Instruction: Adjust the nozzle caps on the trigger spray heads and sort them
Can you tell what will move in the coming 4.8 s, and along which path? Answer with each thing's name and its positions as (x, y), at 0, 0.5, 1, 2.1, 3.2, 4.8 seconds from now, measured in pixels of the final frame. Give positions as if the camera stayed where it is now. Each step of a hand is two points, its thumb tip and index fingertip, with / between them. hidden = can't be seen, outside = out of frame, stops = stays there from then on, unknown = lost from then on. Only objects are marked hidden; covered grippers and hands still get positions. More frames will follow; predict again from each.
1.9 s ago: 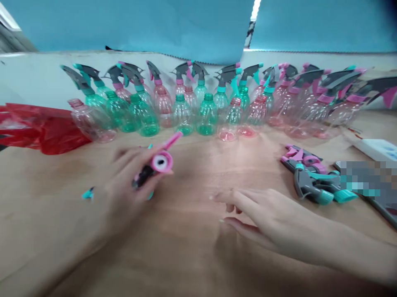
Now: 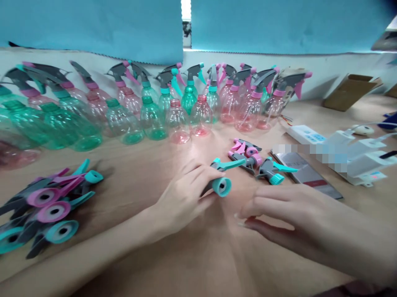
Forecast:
teal and grey trigger spray head: (217, 183) (160, 213) (161, 208) (155, 199) (150, 199) (150, 198)
left hand: (220, 191)/(224, 181) (166, 220)/(176, 213) (164, 216)/(173, 218) (163, 207)/(170, 210) (161, 204)/(169, 193) (167, 207)/(166, 192)
right hand: (251, 221)/(245, 226) (174, 203)/(166, 216) (164, 208)/(153, 226) (171, 196)/(168, 210) (167, 197)/(160, 203) (178, 189)/(175, 200)

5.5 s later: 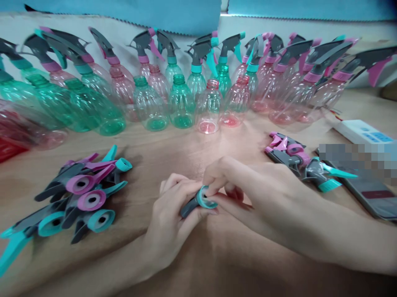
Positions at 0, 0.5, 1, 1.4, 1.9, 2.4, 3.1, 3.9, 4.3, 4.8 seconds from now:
teal and grey trigger spray head: (201, 199) (206, 203) (203, 203) (201, 196) (200, 210) (74, 178) (69, 152) stops
pink and grey trigger spray head: (286, 155) (286, 155) (286, 155) (286, 155) (286, 155) (286, 155) (286, 155) (287, 161) (250, 200) (216, 206)
pink and grey trigger spray head: (287, 142) (287, 142) (287, 142) (287, 142) (287, 142) (287, 142) (287, 142) (287, 142) (287, 142) (284, 156)
left hand: (212, 205)/(211, 196) (216, 209)/(213, 214) (214, 208)/(211, 215) (211, 206)/(211, 198) (204, 222)/(213, 208) (64, 191)/(56, 170) (149, 184)/(150, 169) (262, 173)/(265, 167) (246, 204)/(243, 185) (212, 203)/(220, 191)
right hand: (222, 202)/(217, 203) (232, 195)/(218, 209) (228, 201)/(208, 205) (215, 195)/(214, 192) (226, 221)/(212, 226) (210, 225)/(209, 222) (265, 218)/(258, 216) (287, 164)/(291, 164) (261, 183)/(256, 177) (277, 167)/(268, 165)

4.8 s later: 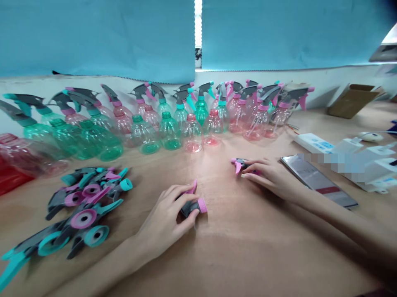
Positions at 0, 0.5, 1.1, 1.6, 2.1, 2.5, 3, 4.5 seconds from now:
pink and grey trigger spray head: (192, 207) (187, 215) (187, 214) (189, 209) (189, 207) (184, 202) (182, 199) (176, 200)
pink and grey trigger spray head: (243, 166) (239, 180) (227, 182) (228, 171) stops
teal and grey trigger spray head: hidden hidden (262, 175) (254, 173) stops
left hand: (195, 210)/(201, 200) (194, 222)/(193, 208) (195, 221)/(195, 209) (191, 216)/(194, 204) (192, 215)/(201, 204) (189, 211)/(197, 198) (186, 207)/(192, 195) (187, 207)/(186, 194)
right hand: (247, 176)/(242, 175) (242, 185)/(242, 186) (227, 186)/(234, 188) (205, 202)/(206, 206) unknown

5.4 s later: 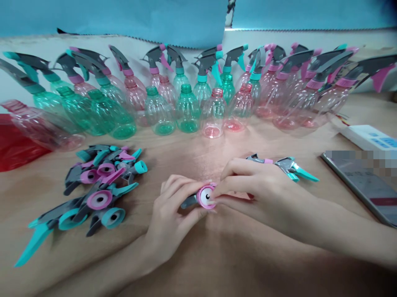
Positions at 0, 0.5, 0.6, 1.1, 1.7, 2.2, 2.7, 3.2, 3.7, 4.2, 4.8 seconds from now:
pink and grey trigger spray head: (202, 197) (205, 202) (205, 202) (207, 205) (206, 205) (206, 208) (79, 177) (78, 182) stops
pink and grey trigger spray head: (259, 160) (259, 160) (259, 160) (259, 160) (259, 160) (259, 160) (259, 160) (259, 160) (261, 163) (254, 164) (220, 166)
left hand: (212, 205)/(212, 190) (211, 206)/(214, 190) (211, 206)/(215, 191) (214, 209)/(218, 192) (213, 210)/(216, 195) (213, 216)/(217, 195) (93, 183)/(89, 163) (124, 183)/(132, 170) (264, 169)/(273, 160) (262, 169)/(272, 159) (234, 175)/(229, 156)
right hand: (221, 196)/(214, 206) (218, 199)/(214, 210) (218, 199)/(215, 211) (227, 205)/(219, 218) (218, 210)/(216, 208) (223, 220)/(218, 220) (215, 212)/(209, 211) (258, 212)/(247, 209) (317, 223)/(300, 222) (301, 201)/(289, 202) (257, 169)/(248, 160)

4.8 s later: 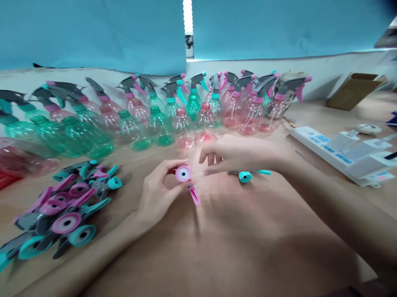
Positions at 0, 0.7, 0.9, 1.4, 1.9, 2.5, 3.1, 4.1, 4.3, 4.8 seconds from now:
pink and grey trigger spray head: (184, 176) (184, 187) (187, 191) (184, 192) (189, 200) (185, 199) (186, 195) (184, 193) (183, 191) (187, 196)
left hand: (194, 182)/(189, 166) (193, 192)/(185, 175) (192, 193)/(190, 182) (186, 192)/(191, 183) (196, 204)/(197, 197) (197, 201)/(197, 204) (199, 199)/(196, 202) (197, 195)/(193, 201) (195, 191)/(191, 196) (199, 199)/(195, 199)
right hand: (208, 175)/(205, 168) (187, 204)/(184, 200) (190, 195)/(187, 190) (188, 169)/(191, 177) (197, 184)/(192, 203) (201, 185)/(194, 201) (199, 183)/(203, 189) (193, 181)/(193, 193) (191, 182)/(191, 189) (203, 190)/(202, 200)

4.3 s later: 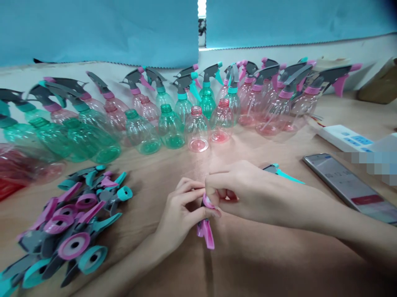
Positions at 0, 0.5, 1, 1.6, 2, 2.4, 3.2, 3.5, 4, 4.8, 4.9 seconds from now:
pink and grey trigger spray head: (206, 207) (211, 213) (207, 210) (205, 206) (210, 205) (206, 207) (199, 198) stops
left hand: (220, 207)/(215, 213) (226, 218)/(221, 217) (217, 208)/(214, 210) (208, 201)/(210, 208) (217, 209)/(217, 199) (216, 208)/(210, 204) (208, 202)/(205, 197) (212, 204)/(207, 197) stops
right hand: (219, 200)/(222, 212) (234, 210)/(236, 225) (219, 206)/(225, 209) (217, 206)/(219, 207) (219, 197)/(226, 198) (233, 210)/(248, 231) (215, 200)/(223, 214) (211, 199)/(212, 200) (211, 198)/(222, 205) (208, 189)/(224, 193) (211, 189)/(226, 195)

